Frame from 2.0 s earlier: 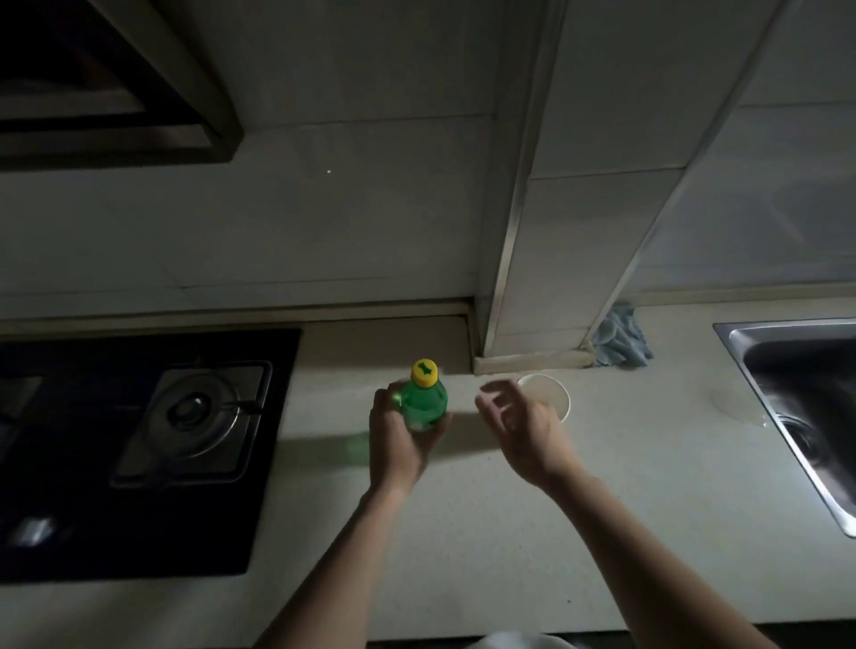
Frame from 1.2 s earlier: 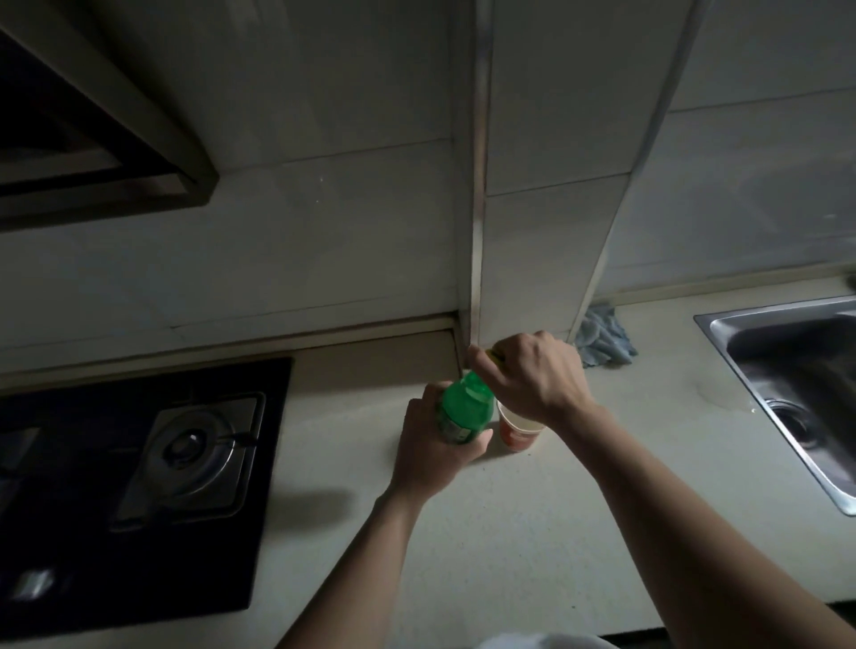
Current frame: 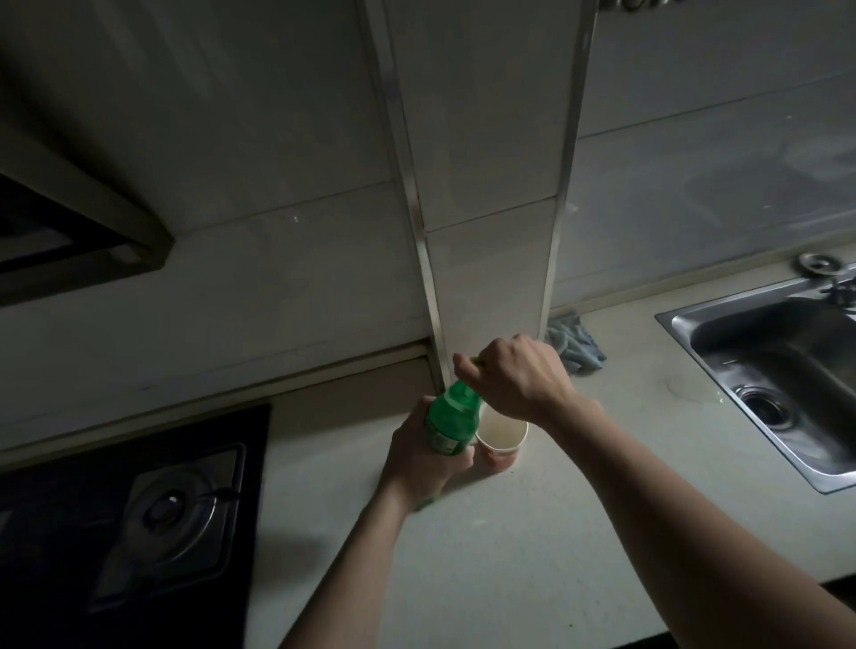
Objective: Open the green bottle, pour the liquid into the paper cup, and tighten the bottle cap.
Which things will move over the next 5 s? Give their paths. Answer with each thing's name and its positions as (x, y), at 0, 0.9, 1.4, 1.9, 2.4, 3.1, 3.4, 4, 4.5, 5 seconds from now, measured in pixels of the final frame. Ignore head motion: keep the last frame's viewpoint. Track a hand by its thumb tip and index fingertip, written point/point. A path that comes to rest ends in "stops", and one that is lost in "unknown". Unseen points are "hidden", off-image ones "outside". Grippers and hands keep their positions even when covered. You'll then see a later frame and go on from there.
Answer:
green plastic bottle: (448, 430) (452, 432) (445, 439) (444, 428) (441, 406) (437, 406) (439, 410) stops
yellow bottle cap: (476, 363) (463, 358) (458, 350) (453, 343) (448, 335) (453, 338) (451, 350) stops
left hand: (469, 452)/(453, 419) (481, 450)/(465, 415) (470, 463)/(466, 431) (473, 449)/(466, 418) (477, 411)/(444, 385) (474, 418)/(445, 388) (477, 424)/(447, 395) (474, 425)/(444, 394) (473, 427)/(444, 395) (474, 432)/(445, 396)
right hand: (453, 350)/(502, 382) (444, 348)/(490, 374) (433, 357)/(487, 376) (420, 352)/(475, 369) (426, 321)/(479, 349) (426, 342)/(448, 332) (429, 347)/(447, 331) (443, 352)/(434, 336) (446, 356)/(438, 338) (444, 360)/(434, 328)

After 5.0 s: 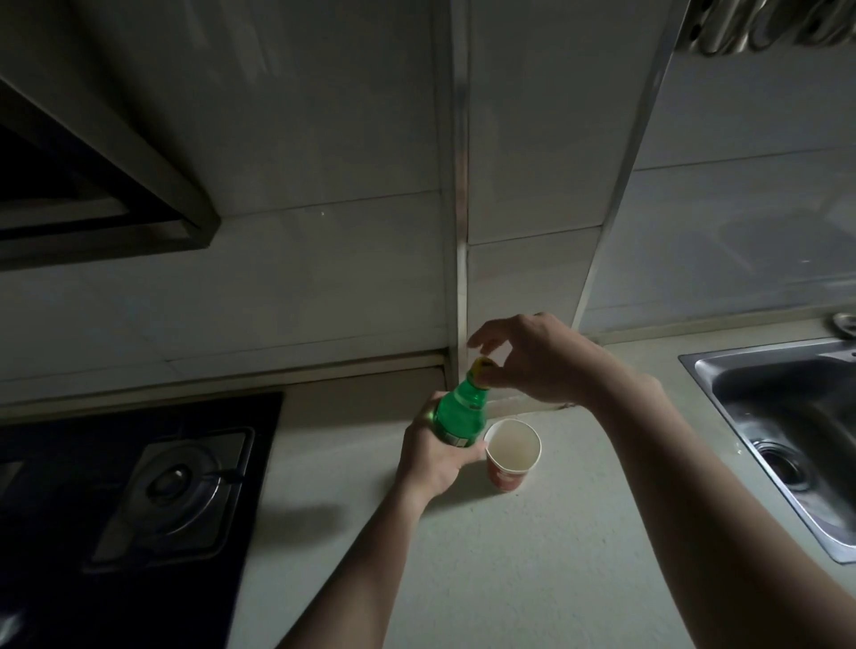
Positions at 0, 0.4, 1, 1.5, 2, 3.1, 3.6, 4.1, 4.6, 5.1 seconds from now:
green plastic bottle: (455, 427) (454, 426) (453, 423) (454, 428) (454, 434) (444, 432) (431, 429) (420, 431) (408, 429) (402, 428)
yellow bottle cap: (481, 368) (481, 367) (479, 359) (488, 365) (541, 385) (552, 384) (547, 382) (539, 382) (533, 383) (532, 384)
left hand: (490, 450)/(464, 409) (490, 448)/(464, 409) (486, 442)/(460, 403) (489, 448)/(463, 412) (470, 459)/(462, 425) (459, 457)/(458, 416) (446, 453)/(447, 415) (433, 452)/(438, 410) (424, 450)/(426, 407) (418, 449)/(421, 404)
right hand: (474, 374)/(466, 341) (477, 374)/(464, 341) (465, 369)/(466, 344) (485, 376)/(469, 360) (533, 391)/(528, 374) (545, 383)/(542, 369) (539, 382)/(535, 369) (532, 380)/(528, 368) (526, 383)/(523, 371) (525, 384)/(522, 372)

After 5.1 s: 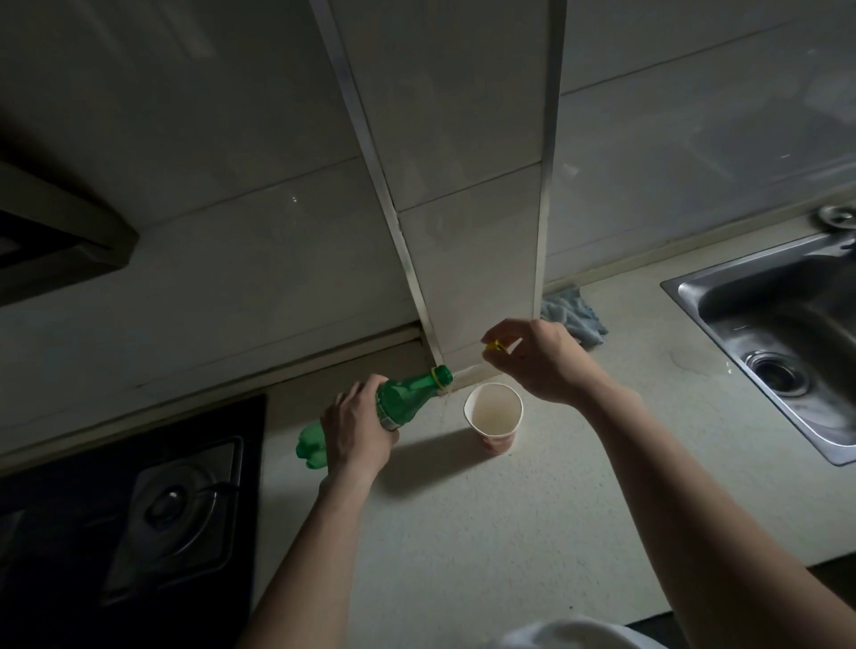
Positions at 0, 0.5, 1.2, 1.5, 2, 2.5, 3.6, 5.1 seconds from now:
green plastic bottle: (374, 415) (383, 409) (389, 404) (390, 403) (391, 397) (387, 399) (383, 399) (381, 396)
yellow bottle cap: (495, 348) (495, 349) (501, 349) (505, 346) (511, 341) stops
left hand: (395, 432)/(390, 387) (402, 427)/(399, 381) (406, 424)/(406, 376) (407, 423)/(409, 375) (408, 417)/(412, 371) (406, 418)/(409, 371) (398, 416)/(404, 370) (395, 413)/(404, 367)
right hand: (487, 350)/(484, 336) (488, 351)/(483, 338) (492, 350)/(487, 337) (497, 347)/(491, 334) (502, 341)/(497, 331) stops

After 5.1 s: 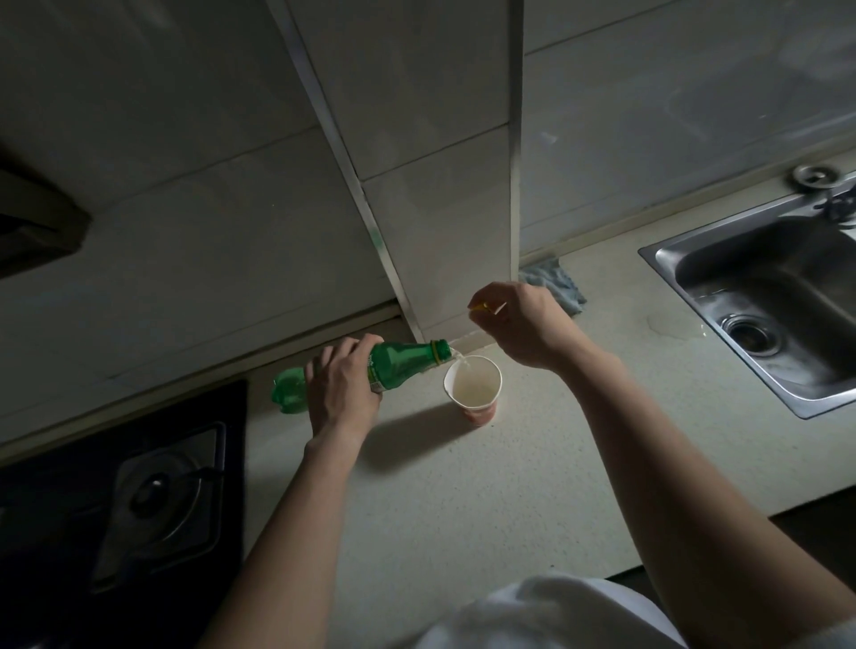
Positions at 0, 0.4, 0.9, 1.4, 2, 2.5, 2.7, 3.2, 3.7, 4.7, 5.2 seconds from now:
green plastic bottle: (357, 373) (356, 371) (350, 367) (348, 364) (343, 363) (342, 362) (340, 360) (339, 358) (356, 368) (389, 379) (391, 380)
yellow bottle cap: (481, 308) (487, 308) (508, 298) (507, 298) (508, 299) (508, 300) (507, 301) (506, 303) (505, 304) (436, 319) (433, 321)
left hand: (373, 389)/(379, 342) (373, 389)/(379, 340) (363, 386)/(374, 333) (361, 384)/(371, 332) (352, 384)/(366, 330) (346, 383)/(366, 327) (344, 383)/(364, 327) (340, 381)/(361, 325) (368, 387)/(374, 338) (409, 405)/(398, 359) (415, 406)/(406, 362)
right hand: (473, 307)/(470, 302) (476, 307)/(475, 302) (489, 294)/(492, 293) (488, 293)/(493, 293) (490, 294)/(494, 294) (488, 294)/(493, 293) (488, 294)/(493, 294) (488, 296)/(493, 294) (485, 298)/(488, 300) (439, 329)/(420, 308) (438, 328)/(417, 308)

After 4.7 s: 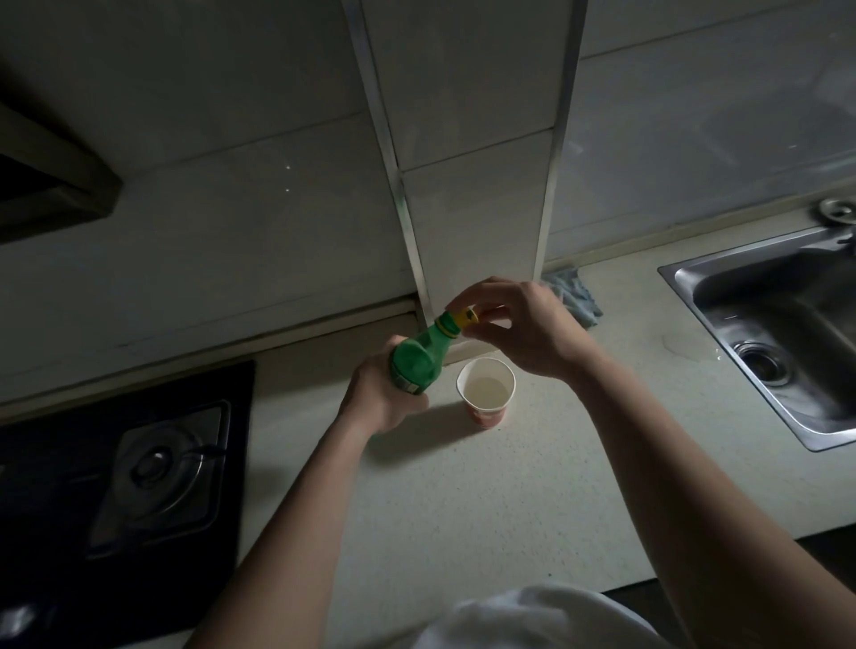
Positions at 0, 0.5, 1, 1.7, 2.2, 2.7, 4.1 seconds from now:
right hand: (466, 327)/(449, 305) (465, 327)/(446, 305) (458, 320)/(453, 302) (463, 325)/(454, 311) (458, 329)/(455, 315) (461, 324)/(457, 315) (454, 311)/(450, 300)

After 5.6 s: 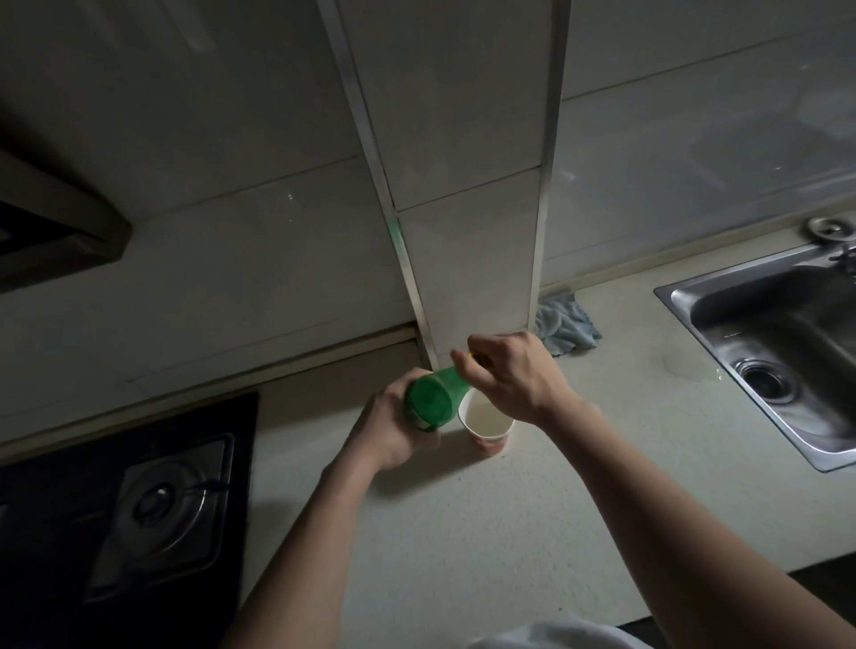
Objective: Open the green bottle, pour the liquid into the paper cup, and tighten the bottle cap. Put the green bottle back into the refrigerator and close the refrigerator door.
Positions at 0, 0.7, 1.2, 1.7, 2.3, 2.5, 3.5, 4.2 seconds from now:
green plastic bottle: (421, 407) (415, 397) (416, 398) (416, 398) (410, 413) (407, 406) (383, 430) hidden
yellow bottle cap: (477, 360) hidden hidden (474, 349) (465, 359) (462, 353) (418, 357) hidden
left hand: (438, 438)/(441, 388) (435, 420)/(433, 369) (435, 427)/(436, 375) (432, 432)/(432, 382) (424, 447)/(436, 397) (422, 440)/(425, 392) (425, 453)/(393, 411) unknown
right hand: (453, 347)/(485, 375) (464, 329)/(503, 372) (466, 335)/(502, 372) (454, 337)/(487, 369) (443, 347)/(481, 375) (439, 340)/(476, 373) (432, 411)/(467, 454) outside

